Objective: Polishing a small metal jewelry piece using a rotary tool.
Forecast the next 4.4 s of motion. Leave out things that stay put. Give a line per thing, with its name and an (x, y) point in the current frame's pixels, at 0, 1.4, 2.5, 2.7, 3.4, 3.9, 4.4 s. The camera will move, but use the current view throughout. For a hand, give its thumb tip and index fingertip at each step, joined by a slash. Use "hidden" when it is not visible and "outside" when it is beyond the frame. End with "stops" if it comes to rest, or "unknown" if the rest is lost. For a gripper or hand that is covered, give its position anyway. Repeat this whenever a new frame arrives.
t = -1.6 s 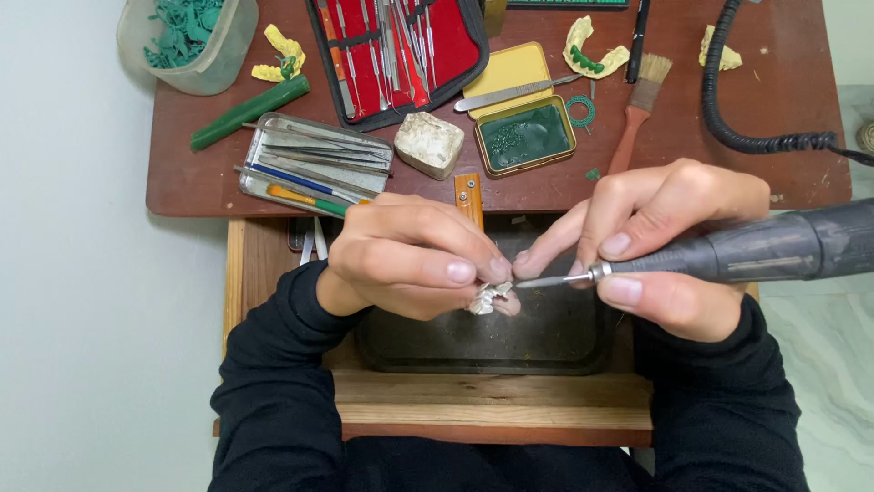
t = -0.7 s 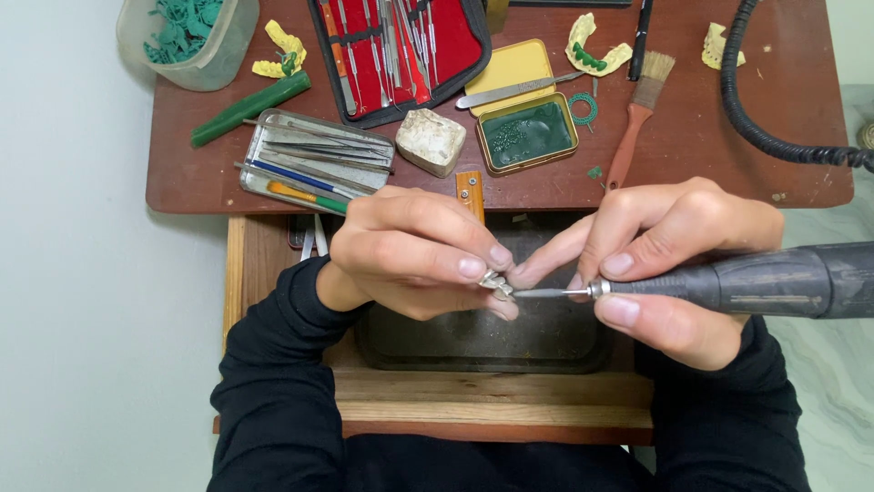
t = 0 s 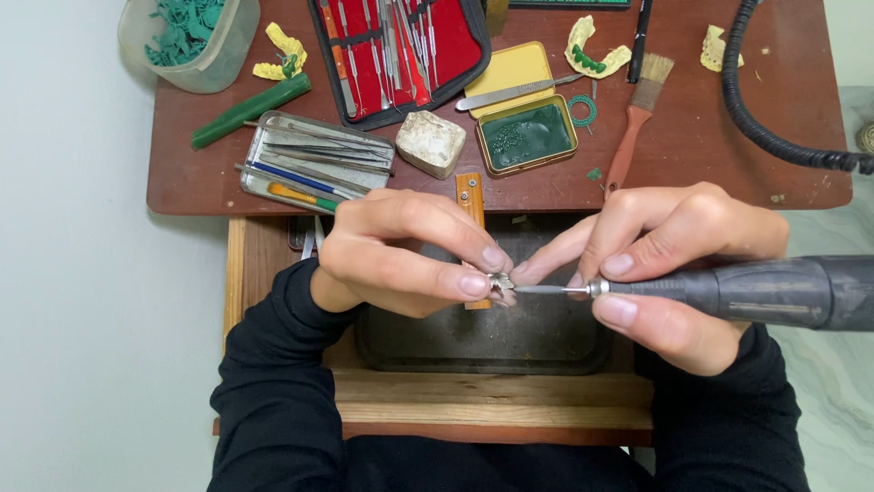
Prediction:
small silver jewelry piece: (500, 284) (507, 271) (512, 273) (511, 272) (509, 268) (513, 268) (513, 276)
dark gray rotary tool: (744, 291) (738, 300) (731, 318) (729, 322) (724, 340) (746, 312) (734, 300)
left hand: (499, 294)/(483, 287) (507, 268)/(498, 272) (510, 263)/(505, 264) (511, 265)/(506, 259) (512, 265)/(504, 252) (512, 268)/(512, 252) (511, 270)/(516, 259)
right hand: (611, 308)/(644, 275) (601, 299)/(628, 281) (586, 306)/(620, 293) (583, 305)/(618, 295) (579, 315)/(614, 303) (609, 303)/(631, 279) (588, 299)/(613, 291)

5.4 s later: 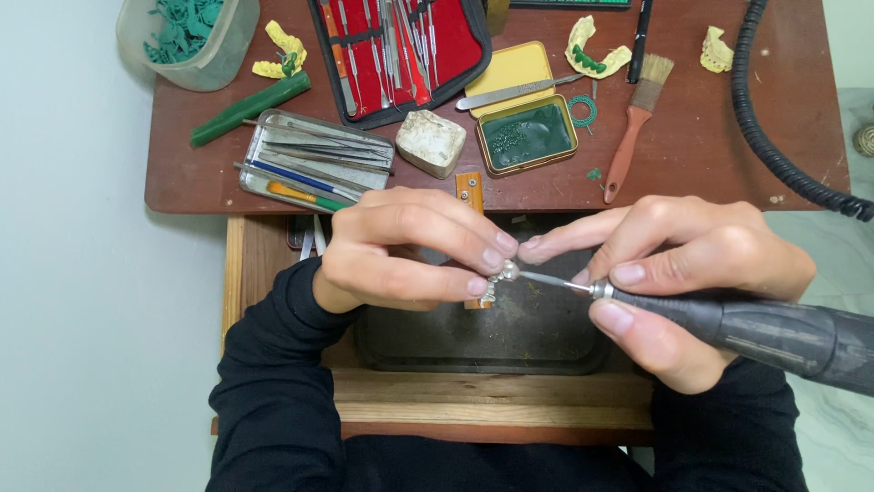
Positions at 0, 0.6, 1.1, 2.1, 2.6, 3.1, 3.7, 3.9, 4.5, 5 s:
dark gray rotary tool: (748, 328) (715, 362) (711, 359) (716, 352) (733, 329) (736, 328) (732, 340) (733, 340) (722, 341) (725, 344)
left hand: (489, 292)/(481, 290) (504, 291)/(503, 283) (505, 291)/(494, 279) (501, 289)/(497, 278) (500, 292)/(498, 289) (495, 290)/(496, 291) (496, 291)/(500, 293) (493, 291)/(497, 293) (492, 290)/(491, 294) (486, 295)/(484, 298)
right hand: (611, 310)/(645, 284) (576, 305)/(608, 290) (568, 300)/(600, 291) (572, 293)/(606, 286) (589, 298)/(616, 286) (596, 304)/(621, 289) (589, 306)/(622, 291) (590, 306)/(624, 297) (577, 302)/(614, 287) (587, 310)/(623, 300)

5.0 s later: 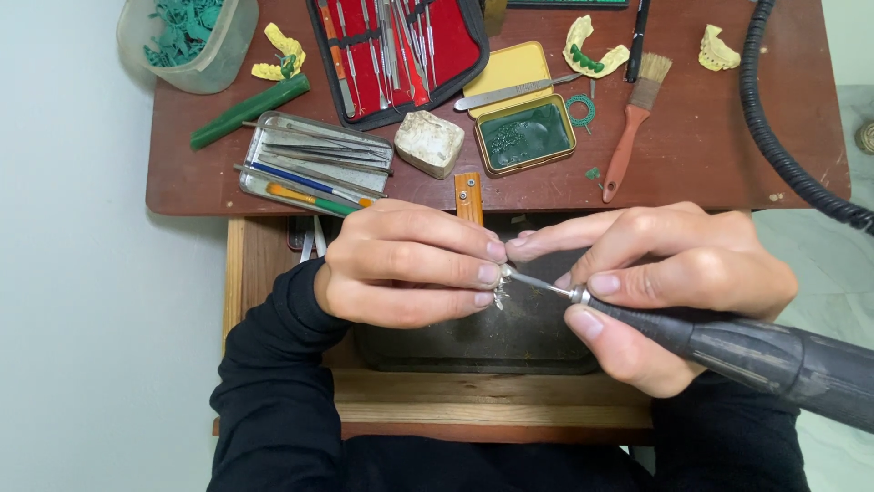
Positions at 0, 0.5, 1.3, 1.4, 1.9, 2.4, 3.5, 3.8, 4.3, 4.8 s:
small silver jewelry piece: (501, 284) (504, 286) (503, 288) (504, 288) (506, 282) (515, 254) (509, 265) (508, 272) stops
dark gray rotary tool: (724, 346) (727, 358) (714, 369) (712, 373) (732, 376) (740, 362) (720, 367) stops
left hand: (486, 296)/(484, 299) (489, 301)/(487, 305) (484, 300)/(488, 303) (483, 301)/(487, 304) (489, 307)/(493, 310) (506, 253)/(510, 261) (516, 285)/(486, 264) (511, 286)/(487, 275) (511, 286)/(487, 280) (512, 286)/(492, 283)
right hand: (586, 312)/(622, 301) (586, 317)/(626, 307) (570, 317)/(606, 306) (569, 321)/(606, 311) (596, 326)/(635, 314) (598, 314)/(638, 291) (582, 320)/(616, 300) (575, 318)/(616, 303) (576, 318)/(615, 309) (572, 320)/(610, 310)

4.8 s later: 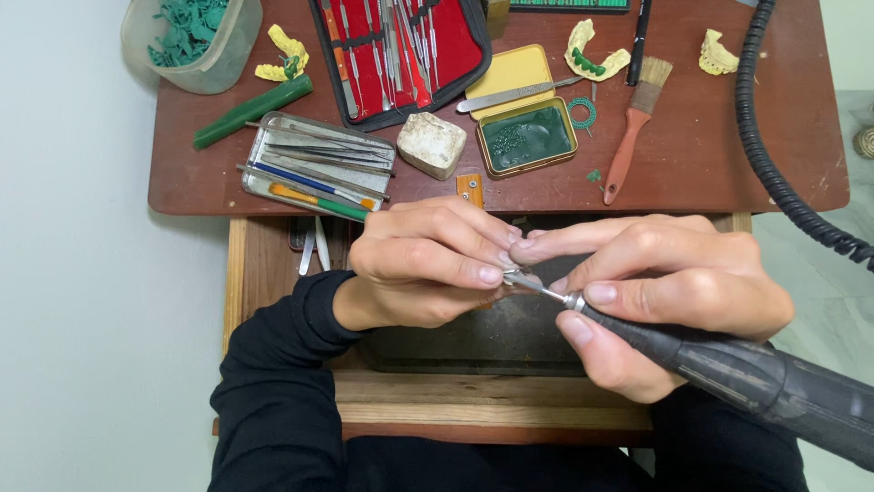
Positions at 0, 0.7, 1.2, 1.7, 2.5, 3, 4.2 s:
dark gray rotary tool: (714, 365) (725, 342) (726, 338) (724, 338) (725, 327) (729, 327) (745, 317)
right hand: (572, 318)/(610, 308) (582, 303)/(618, 295) (583, 305)/(619, 297) (579, 304)/(609, 292) (580, 303)/(608, 291) (589, 302)/(611, 288) (608, 315)/(640, 298)

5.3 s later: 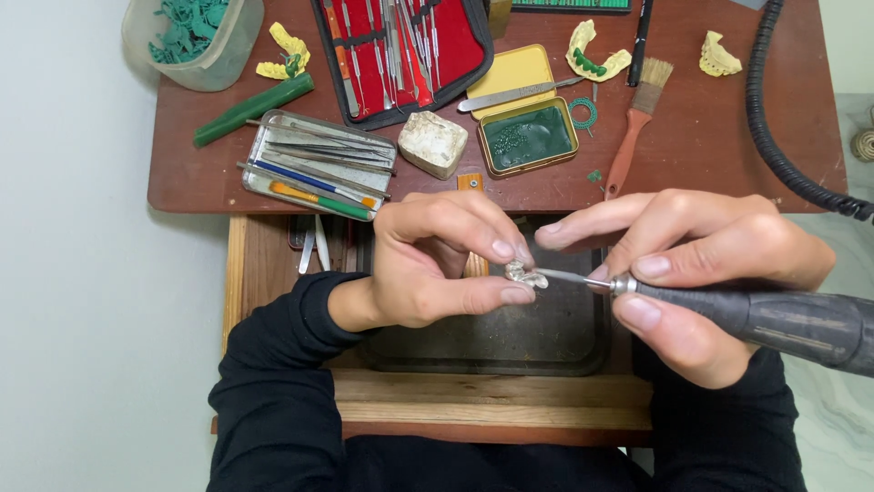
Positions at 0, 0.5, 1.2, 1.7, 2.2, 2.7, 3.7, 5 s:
dark gray rotary tool: (765, 318) (754, 332) (743, 329) (740, 313) (738, 290) (759, 274) (748, 289) (747, 268)
left hand: (517, 303)/(496, 260) (519, 310)/(494, 265) (521, 314)/(493, 273) (519, 313)/(497, 278) (519, 313)/(500, 280) (517, 317)/(497, 279) (517, 316)/(490, 281) (523, 318)/(492, 289)
right hand: (633, 307)/(666, 274) (619, 317)/(652, 290) (602, 312)/(643, 290) (599, 307)/(630, 287) (598, 299)/(625, 275) (629, 296)/(653, 260) (607, 299)/(647, 264) (613, 294)/(637, 262)

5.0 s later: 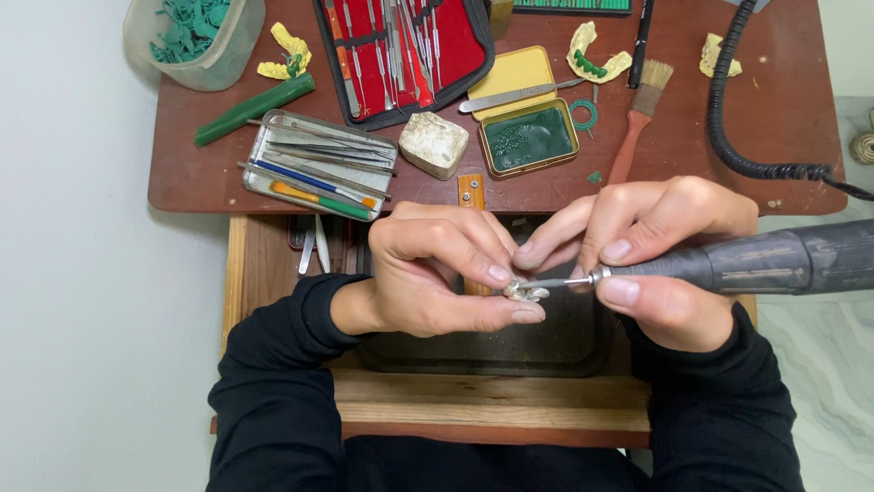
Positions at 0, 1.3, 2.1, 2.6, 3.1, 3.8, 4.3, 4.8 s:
dark gray rotary tool: (746, 265) (738, 259) (741, 265) (739, 268) (744, 263) (743, 276) (737, 289) (740, 288)
right hand: (613, 292)/(636, 259) (605, 288)/(626, 258) (602, 289)/(632, 260) (603, 292)/(631, 260) (610, 287)/(635, 258) (605, 293)/(639, 267) (603, 300)/(633, 283) (604, 300)/(634, 280)

